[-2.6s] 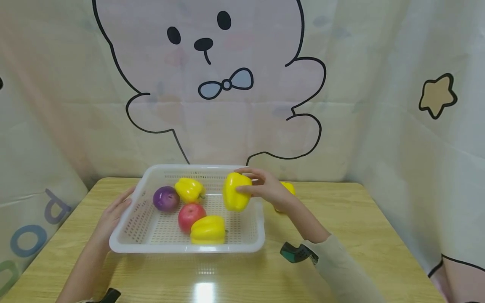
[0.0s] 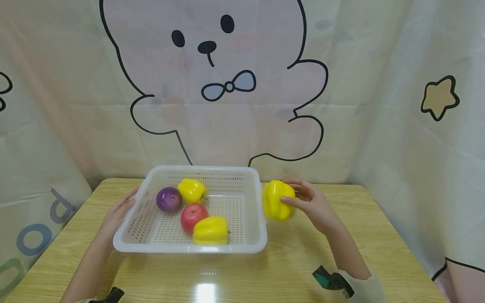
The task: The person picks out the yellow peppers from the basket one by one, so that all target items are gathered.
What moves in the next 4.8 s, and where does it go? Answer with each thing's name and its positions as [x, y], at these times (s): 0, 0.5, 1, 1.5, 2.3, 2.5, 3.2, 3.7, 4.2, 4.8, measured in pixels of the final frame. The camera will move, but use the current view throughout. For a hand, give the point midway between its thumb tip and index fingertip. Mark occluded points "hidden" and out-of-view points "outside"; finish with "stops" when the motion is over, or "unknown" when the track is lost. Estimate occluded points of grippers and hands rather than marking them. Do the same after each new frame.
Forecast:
yellow bell pepper: [278, 200] [285, 202] [290, 199] [297, 198] [305, 195] [308, 194] [313, 193] [314, 195] [314, 199] [314, 202]
right hand: [286, 192] [293, 193] [300, 190] [306, 189] [315, 185] [317, 184] [323, 184] [324, 185] [324, 189] [323, 192]

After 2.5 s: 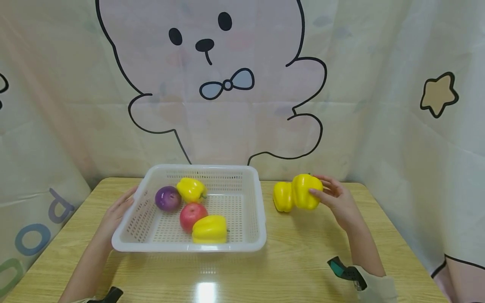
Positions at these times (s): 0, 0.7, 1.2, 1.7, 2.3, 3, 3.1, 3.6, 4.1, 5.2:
yellow bell pepper: [307, 192] [313, 191] [313, 193] [313, 197] [313, 200] stops
right hand: [316, 182] [322, 182] [323, 184] [323, 187] [322, 191] [323, 191] [323, 191] [324, 191] [326, 192] [338, 187]

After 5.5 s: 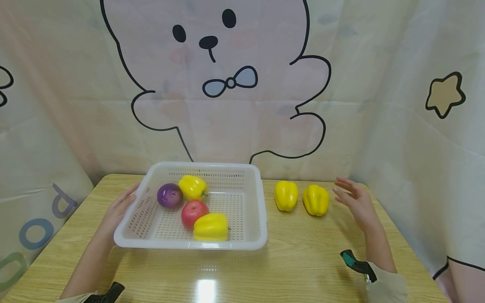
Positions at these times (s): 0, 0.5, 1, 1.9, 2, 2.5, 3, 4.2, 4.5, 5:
right hand: [341, 183] [339, 180] [333, 179] [322, 178] [321, 179] [310, 179] [291, 177] [246, 182] [236, 187] [226, 197]

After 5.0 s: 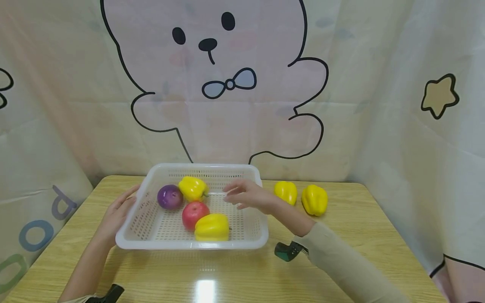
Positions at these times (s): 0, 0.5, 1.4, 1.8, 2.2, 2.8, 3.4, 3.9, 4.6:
yellow bell pepper: [212, 227] [212, 227] [212, 227] [212, 227] [212, 228] [213, 227] [215, 223] [213, 218] [211, 214]
right hand: [226, 197] [223, 206] [215, 218] [212, 221] [210, 225] [211, 223] [215, 218] [212, 213] [212, 209]

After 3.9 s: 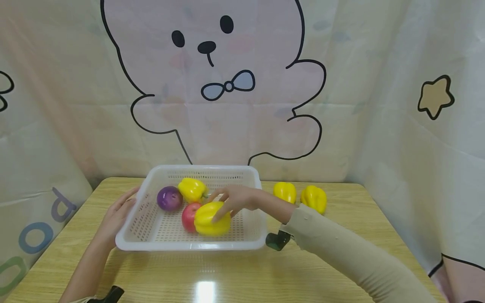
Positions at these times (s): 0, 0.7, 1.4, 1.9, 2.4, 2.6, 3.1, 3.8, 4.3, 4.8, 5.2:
yellow bell pepper: [213, 219] [211, 215] [214, 214] [216, 213] [224, 207] [227, 206] [238, 206] [256, 203] [265, 205] [275, 207] [282, 209]
right hand: [212, 214] [211, 210] [215, 208] [218, 208] [227, 202] [231, 202] [241, 202] [262, 200] [271, 202] [281, 205] [289, 207]

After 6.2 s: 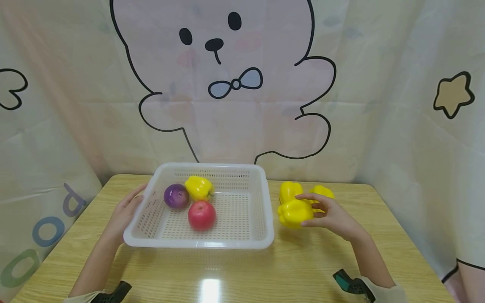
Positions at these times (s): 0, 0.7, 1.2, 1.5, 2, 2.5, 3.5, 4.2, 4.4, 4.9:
yellow bell pepper: [296, 213] [296, 222] [297, 226] [296, 226] [297, 228] [297, 228] [299, 229] [296, 226] stops
right hand: [303, 211] [300, 220] [299, 224] [298, 223] [297, 223] [298, 219] [302, 220] [300, 217] stops

